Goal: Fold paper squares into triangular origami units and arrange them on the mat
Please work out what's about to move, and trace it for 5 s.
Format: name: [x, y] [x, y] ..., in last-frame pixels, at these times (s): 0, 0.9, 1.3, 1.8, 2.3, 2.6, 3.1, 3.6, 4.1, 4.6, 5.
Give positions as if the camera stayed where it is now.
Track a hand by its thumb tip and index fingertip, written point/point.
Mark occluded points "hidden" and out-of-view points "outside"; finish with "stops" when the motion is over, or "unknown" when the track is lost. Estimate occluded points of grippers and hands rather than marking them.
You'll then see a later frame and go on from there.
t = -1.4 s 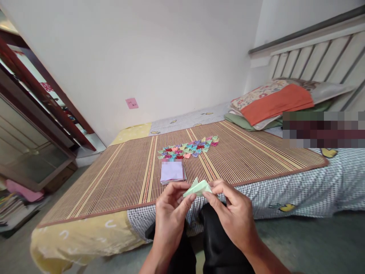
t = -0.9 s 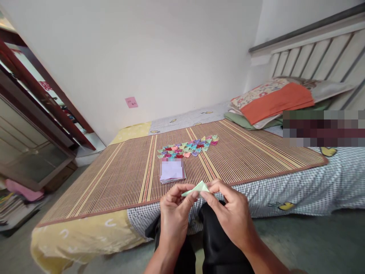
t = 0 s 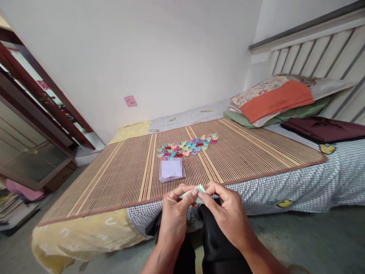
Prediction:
light green origami paper: [198, 191] [194, 201] [194, 197] [198, 203] [197, 200] [196, 193] [193, 189] [195, 188] [196, 194] [205, 195] [196, 202]
left hand: [199, 189]/[201, 187] [201, 194]/[196, 199] [194, 188]/[189, 194] [197, 191]/[194, 197] [194, 191]/[190, 198] [192, 186]/[189, 195] [189, 184]/[187, 191] [191, 184]/[188, 190] [190, 186]/[190, 194] [201, 195]/[200, 192] [203, 202]/[199, 215]
right hand: [200, 191]/[208, 205] [194, 199]/[205, 210] [201, 191]/[204, 190] [198, 192]/[206, 202] [221, 175]/[223, 189] [198, 191]/[203, 209] [192, 204]/[199, 214] [205, 193]/[202, 199] [221, 179]/[226, 195] [200, 193]/[204, 203] [199, 198]/[202, 206]

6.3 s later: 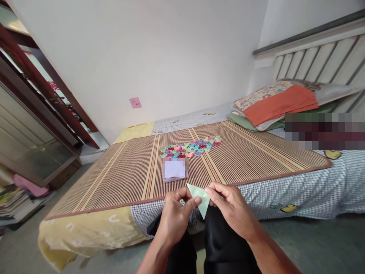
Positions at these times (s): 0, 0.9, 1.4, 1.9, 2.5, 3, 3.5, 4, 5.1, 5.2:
light green origami paper: [201, 198] [189, 190] [181, 187] [190, 190] [195, 197] [201, 195] [202, 198] [195, 200] [193, 197] [192, 196]
left hand: [202, 195]/[195, 208] [190, 188]/[187, 202] [182, 187]/[179, 196] [194, 190]/[190, 194] [192, 188]/[193, 189] [195, 188]/[197, 191] [198, 188]/[201, 194] [192, 188]/[192, 191] [194, 188]/[194, 196] [193, 187]/[194, 195]
right hand: [205, 188]/[214, 204] [202, 180]/[203, 190] [203, 192]/[210, 207] [204, 188]/[199, 189] [198, 198]/[196, 192] [206, 194]/[196, 185] [208, 191]/[196, 191] [200, 199]/[189, 194] [196, 194]/[205, 209] [195, 196]/[204, 211]

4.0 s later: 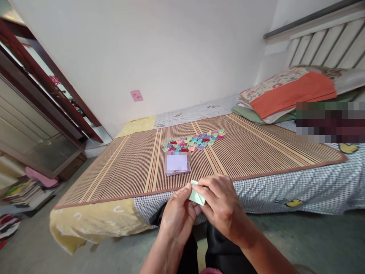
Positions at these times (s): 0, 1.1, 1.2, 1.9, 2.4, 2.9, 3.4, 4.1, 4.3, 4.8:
light green origami paper: [197, 195] [195, 191] [194, 190] [192, 185] [193, 185] [197, 186] [197, 185] [201, 192] stops
left hand: [195, 183]/[195, 185] [197, 183]/[197, 190] [196, 182]/[196, 189] [196, 181]/[194, 181] [196, 182]/[196, 183] [192, 181]/[191, 192] [197, 184]/[198, 189] [200, 186]/[193, 187] [200, 186]/[198, 190] [201, 188]/[195, 196]
right hand: [203, 194]/[191, 188] [199, 188]/[208, 203] [198, 190]/[206, 205] [203, 188]/[206, 196] [202, 188]/[207, 195] [205, 188]/[205, 188] [202, 188]/[204, 193] [207, 185]/[200, 186] [207, 185]/[201, 188] [202, 188]/[201, 192]

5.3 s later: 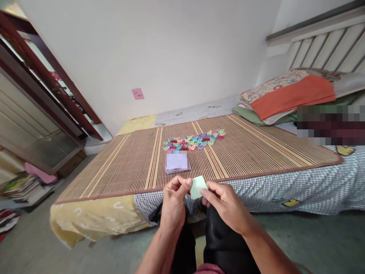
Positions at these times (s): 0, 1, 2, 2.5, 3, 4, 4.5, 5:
light green origami paper: [198, 187] [206, 185] [200, 189] [200, 192] [201, 194] [202, 195] [205, 196] [205, 198]
left hand: [192, 178]/[188, 189] [203, 186]/[200, 184] [197, 195]/[198, 184] [196, 188]/[198, 191] [196, 187]/[195, 192] [196, 186]/[197, 188] [208, 193]/[203, 194] [211, 195]/[205, 202]
right hand: [201, 189]/[206, 203] [203, 180]/[205, 188] [207, 191]/[204, 188] [204, 186]/[206, 194] [204, 188]/[207, 197] [206, 187]/[210, 196] [207, 185]/[207, 194] [203, 188]/[205, 198]

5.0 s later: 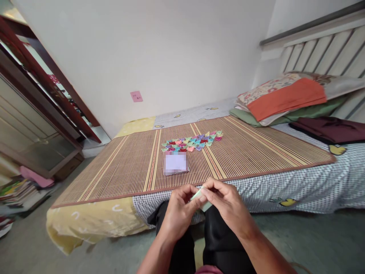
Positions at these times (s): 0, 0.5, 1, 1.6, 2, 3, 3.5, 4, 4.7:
light green origami paper: [202, 198] [196, 191] [203, 194] [201, 189] [201, 196] [201, 181] [198, 183] [196, 182] [196, 188]
left hand: [208, 195]/[203, 202] [197, 186]/[193, 195] [205, 190]/[204, 199] [201, 187]/[198, 198] [199, 186]/[196, 193] [199, 184]/[194, 181] [195, 185]/[198, 184] [193, 187]/[196, 184] [192, 188]/[193, 187]
right hand: [200, 188]/[202, 198] [204, 185]/[205, 197] [201, 181]/[202, 193] [198, 185]/[199, 190] [201, 190]/[206, 200] [208, 181]/[213, 194] [207, 184]/[202, 185] [202, 187]/[204, 195] [200, 188]/[203, 198]

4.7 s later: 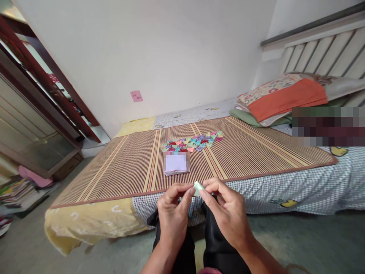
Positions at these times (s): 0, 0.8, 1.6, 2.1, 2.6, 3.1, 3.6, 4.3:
left hand: [194, 189]/[195, 188] [199, 191]/[196, 188] [206, 193]/[203, 202] [197, 188]/[196, 198] [199, 187]/[196, 198] [206, 191]/[202, 197] [205, 192]/[203, 200] [193, 184]/[191, 191]

